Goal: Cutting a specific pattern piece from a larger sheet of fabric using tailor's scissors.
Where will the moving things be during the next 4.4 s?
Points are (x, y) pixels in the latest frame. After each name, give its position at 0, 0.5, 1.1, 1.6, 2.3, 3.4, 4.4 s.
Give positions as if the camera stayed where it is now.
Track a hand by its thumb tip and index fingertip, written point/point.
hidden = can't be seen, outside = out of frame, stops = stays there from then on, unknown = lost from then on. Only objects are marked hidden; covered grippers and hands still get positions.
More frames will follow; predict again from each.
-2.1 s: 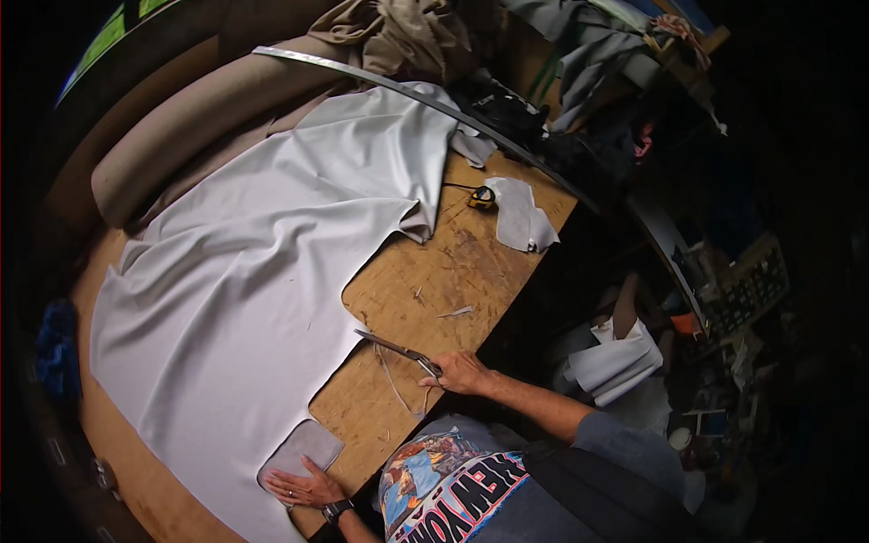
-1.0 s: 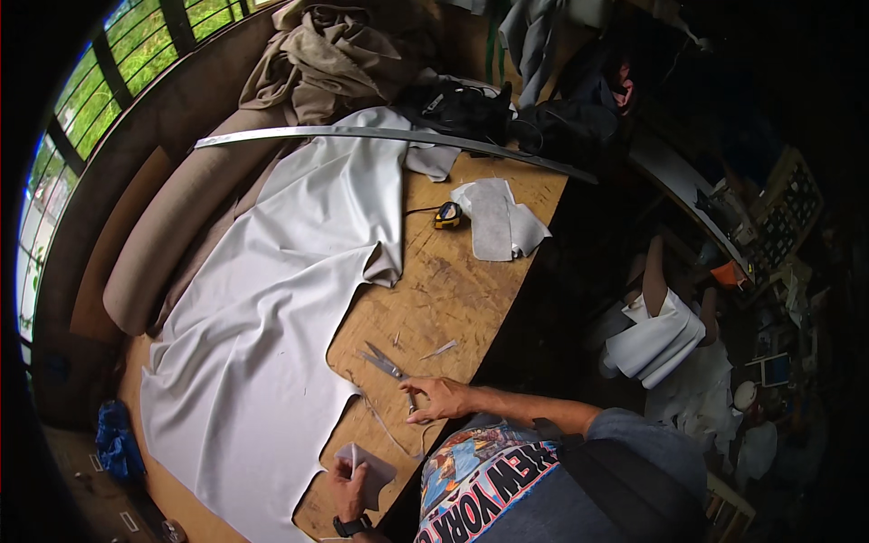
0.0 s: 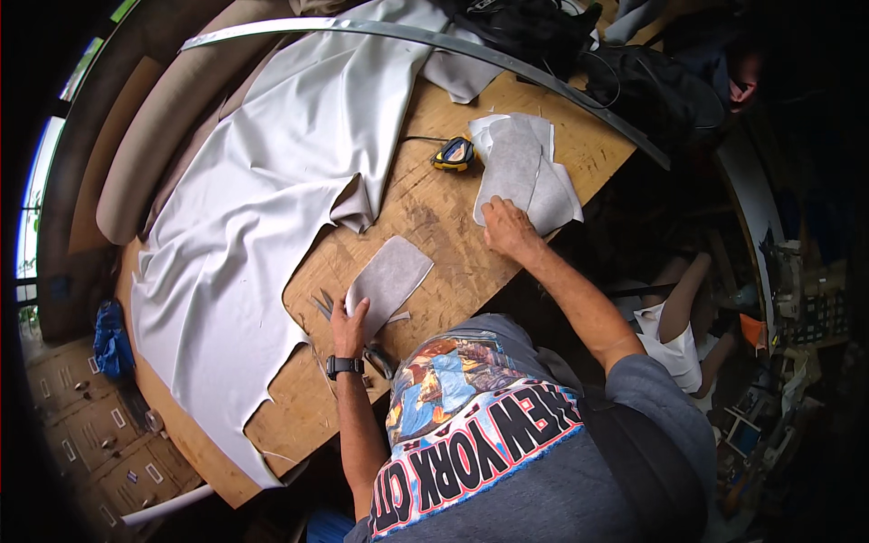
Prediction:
rounded grey fabric piece: (387, 282) (385, 288) (361, 314) (348, 306) (348, 299) hidden hidden
rounded grey fabric piece: hidden hidden (386, 268) (383, 287) (383, 285) (375, 259) (381, 255)
rounded grey fabric piece: (509, 170) (505, 168) (488, 233) (488, 233) (516, 197) (402, 283) (417, 281)
rounded grey fabric piece: hidden hidden hidden hidden (528, 162) (528, 162) (480, 185)
left hand: (366, 301)/(353, 293) (356, 311)/(354, 305) (340, 307)/(353, 305) (358, 313)/(353, 306) (356, 309)/(348, 301) stops
right hand: (487, 228)/(488, 216) (481, 218)/(481, 209) (379, 312)/(375, 306) (401, 304)/(403, 291) (554, 199)/(558, 195) (428, 242)/(422, 229) (457, 223)/(456, 216)

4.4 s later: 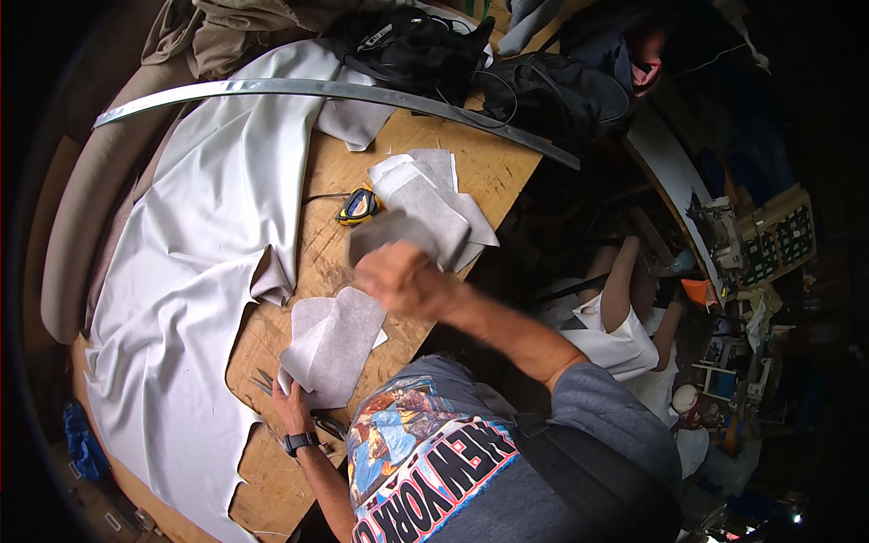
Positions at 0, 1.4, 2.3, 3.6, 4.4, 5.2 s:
rounded grey fabric piece: (387, 236) (308, 355) (335, 344) hidden hidden hidden
rounded grey fabric piece: hidden (445, 214) (435, 214) (330, 330) (330, 330) hidden
rounded grey fabric piece: hidden hidden hidden (419, 205) (387, 251) (343, 313)
right hand: (371, 281)/(368, 274) (327, 335)/(314, 316) (430, 198)/(434, 182) (432, 217)/(441, 210) (379, 239)/(380, 218) (452, 215)/(462, 210)

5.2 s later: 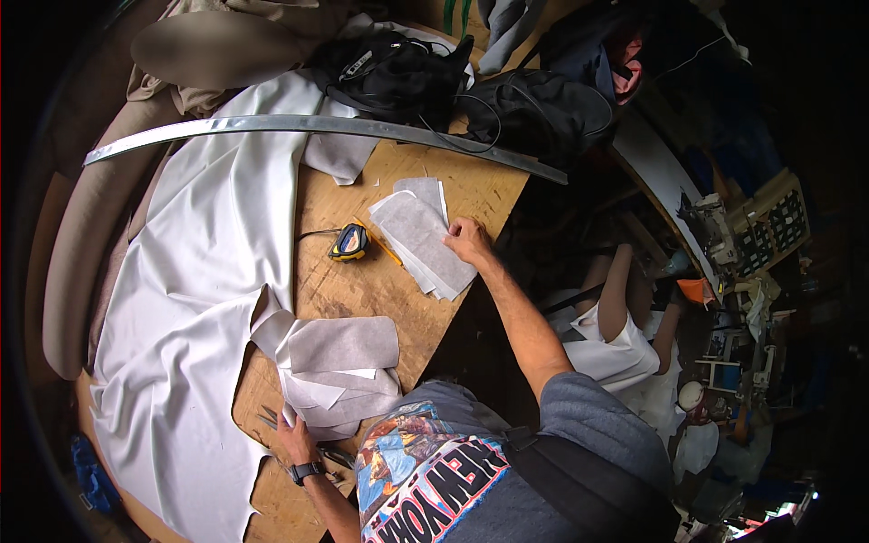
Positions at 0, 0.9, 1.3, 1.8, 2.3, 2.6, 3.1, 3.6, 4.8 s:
rounded grey fabric piece: (428, 242) (420, 240) (419, 239) (351, 356) (343, 343) (343, 343) (343, 343) hidden hidden
rounded grey fabric piece: hidden hidden hidden (421, 239) (413, 238) (414, 237) (329, 284) (328, 350) (328, 350)
rounded grey fabric piece: hidden hidden hidden (419, 189) (419, 189) (419, 189) (419, 189) (419, 189) (419, 238)
right hand: (444, 242)/(454, 236) (436, 243)/(438, 232) (440, 239)/(444, 233) (347, 344)/(337, 326) (425, 217)/(430, 214) (414, 210)/(424, 203) (359, 291)/(349, 279) (372, 256)/(373, 253) (433, 216)/(446, 198)

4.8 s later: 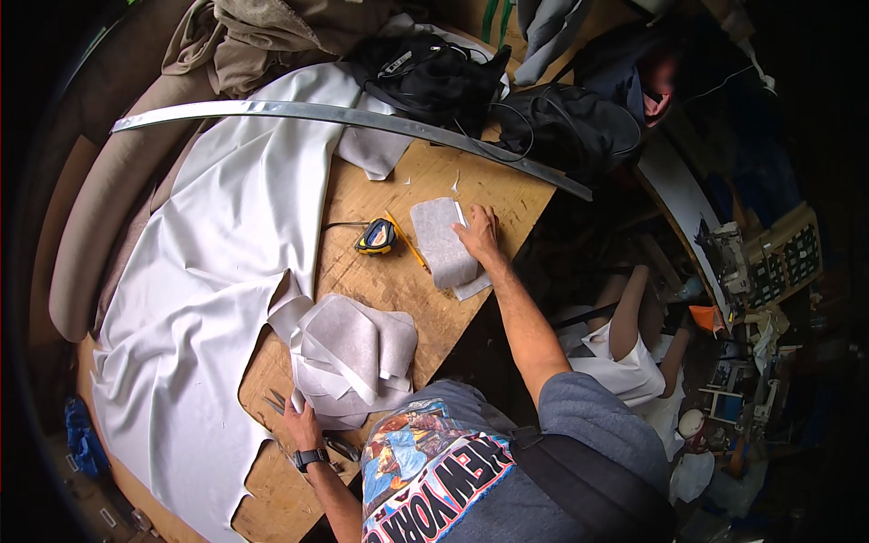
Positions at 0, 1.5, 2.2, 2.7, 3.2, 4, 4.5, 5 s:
tailor's scissors: (278, 403) (278, 403) (278, 403) (314, 410) (329, 409) stops
large white fabric sheet: (210, 288) (210, 288) (210, 288) (210, 288) (206, 353) (198, 375) (208, 381) (214, 392)
pile of cut fabric pieces: hidden (358, 352) (405, 301) (400, 307) stops
left hand: (309, 395)/(301, 387) (349, 366)/(341, 354) (338, 403)/(330, 395) (276, 522)/(273, 522) (243, 539)/outside outside outside (236, 511)/(220, 506)
right hand: (458, 218)/(472, 202) (358, 338)/(354, 320) (356, 327)/(354, 320) (329, 402)/(321, 399) (275, 399)/(289, 386) (288, 425)/(282, 421) (435, 444)/(438, 429) (296, 332)/(310, 331)

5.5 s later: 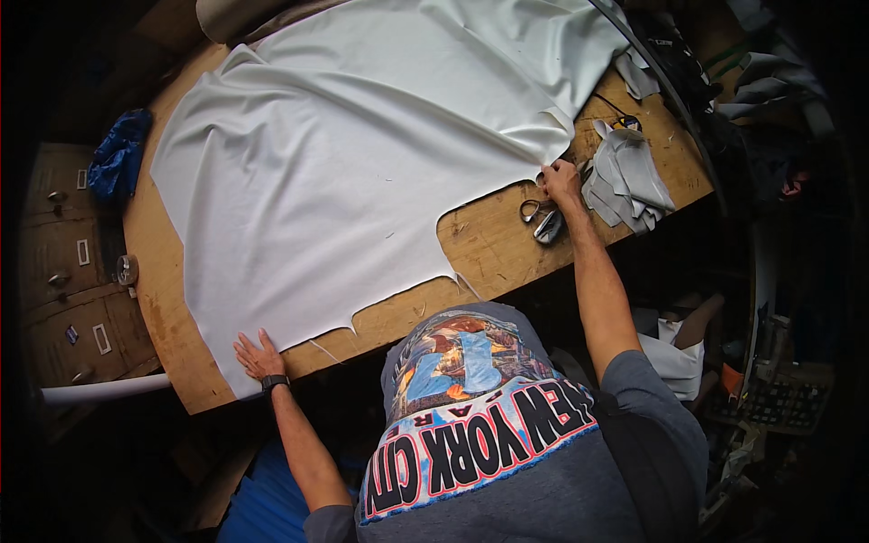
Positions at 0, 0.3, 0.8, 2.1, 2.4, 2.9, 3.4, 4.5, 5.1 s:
tailor's scissors: (546, 214) (546, 214) (546, 214) (418, 260) (369, 324) (315, 340) (290, 354) (248, 374) (331, 315)
large white fabric sheet: (353, 156) (362, 151) (362, 151) (300, 193) (290, 197) (283, 198) (282, 196) (287, 183) (287, 183)
white fabric offcut: hidden hidden hidden hidden hidden hidden hidden (315, 390) (98, 347)
left hand: (261, 332)/(238, 333) (290, 329)/(270, 327) (314, 339)/(295, 335) (311, 387)/(312, 384) (315, 401)/(312, 395) (322, 405)/(320, 398) (326, 403)/(321, 397) (338, 415)/(336, 410) (105, 382)/(87, 384)
right hand: (543, 164)/(546, 173) (570, 172)/(569, 173) (591, 215)/(589, 218) (434, 284)/(450, 294) (378, 339)/(404, 318) (330, 347)/(353, 326) (307, 358)/(327, 335) (270, 374)/(287, 354) (353, 335)/(380, 325)

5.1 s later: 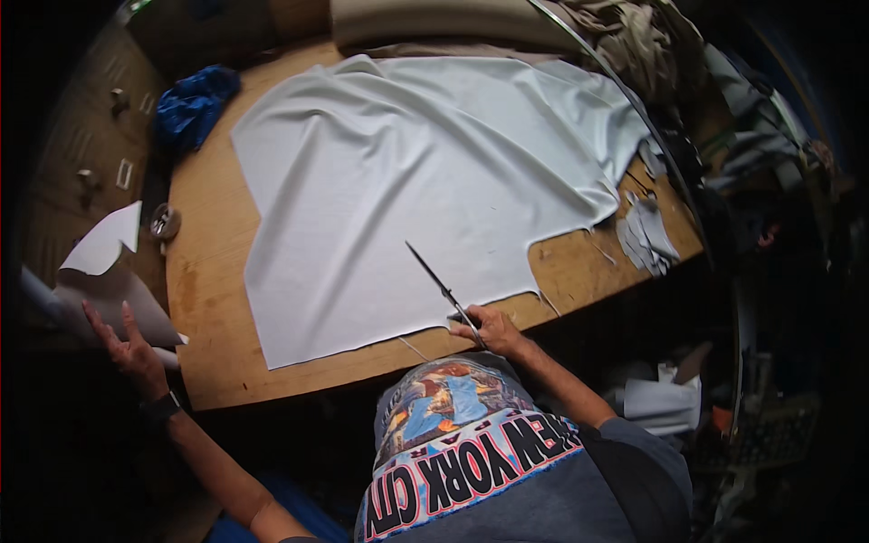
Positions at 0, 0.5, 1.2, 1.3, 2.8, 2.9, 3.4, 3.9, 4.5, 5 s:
tailor's scissors: (452, 300) (590, 265) (589, 258) stops
large white fabric sheet: (414, 197) (433, 198) (431, 176) (431, 176) (431, 176) (431, 176) (413, 189) (379, 198) stops
rounded grey fabric pattern piece: hidden hidden hidden hidden (382, 310) (386, 317) (388, 319) (389, 316) (318, 289) (317, 337)
white fabric offcut: (111, 278) (187, 213) stops
left hand: (121, 308)/(91, 299) (262, 327)/(254, 329) (278, 362)/(266, 365) (282, 361)/(272, 364) (288, 317)/(290, 313) (255, 298)/(258, 295) (273, 202)/(264, 203) (268, 266)/(267, 264) (288, 311)/(294, 305) (275, 338)/(268, 339)
right hand: (452, 331)/(472, 328) (571, 281)/(590, 287) (647, 263)/(646, 265) (650, 262)/(650, 264) (384, 326)/(388, 334) (391, 325)/(395, 333) (414, 310)/(428, 303) (415, 286)/(426, 280) (352, 267)/(355, 271) (367, 338)/(376, 337)

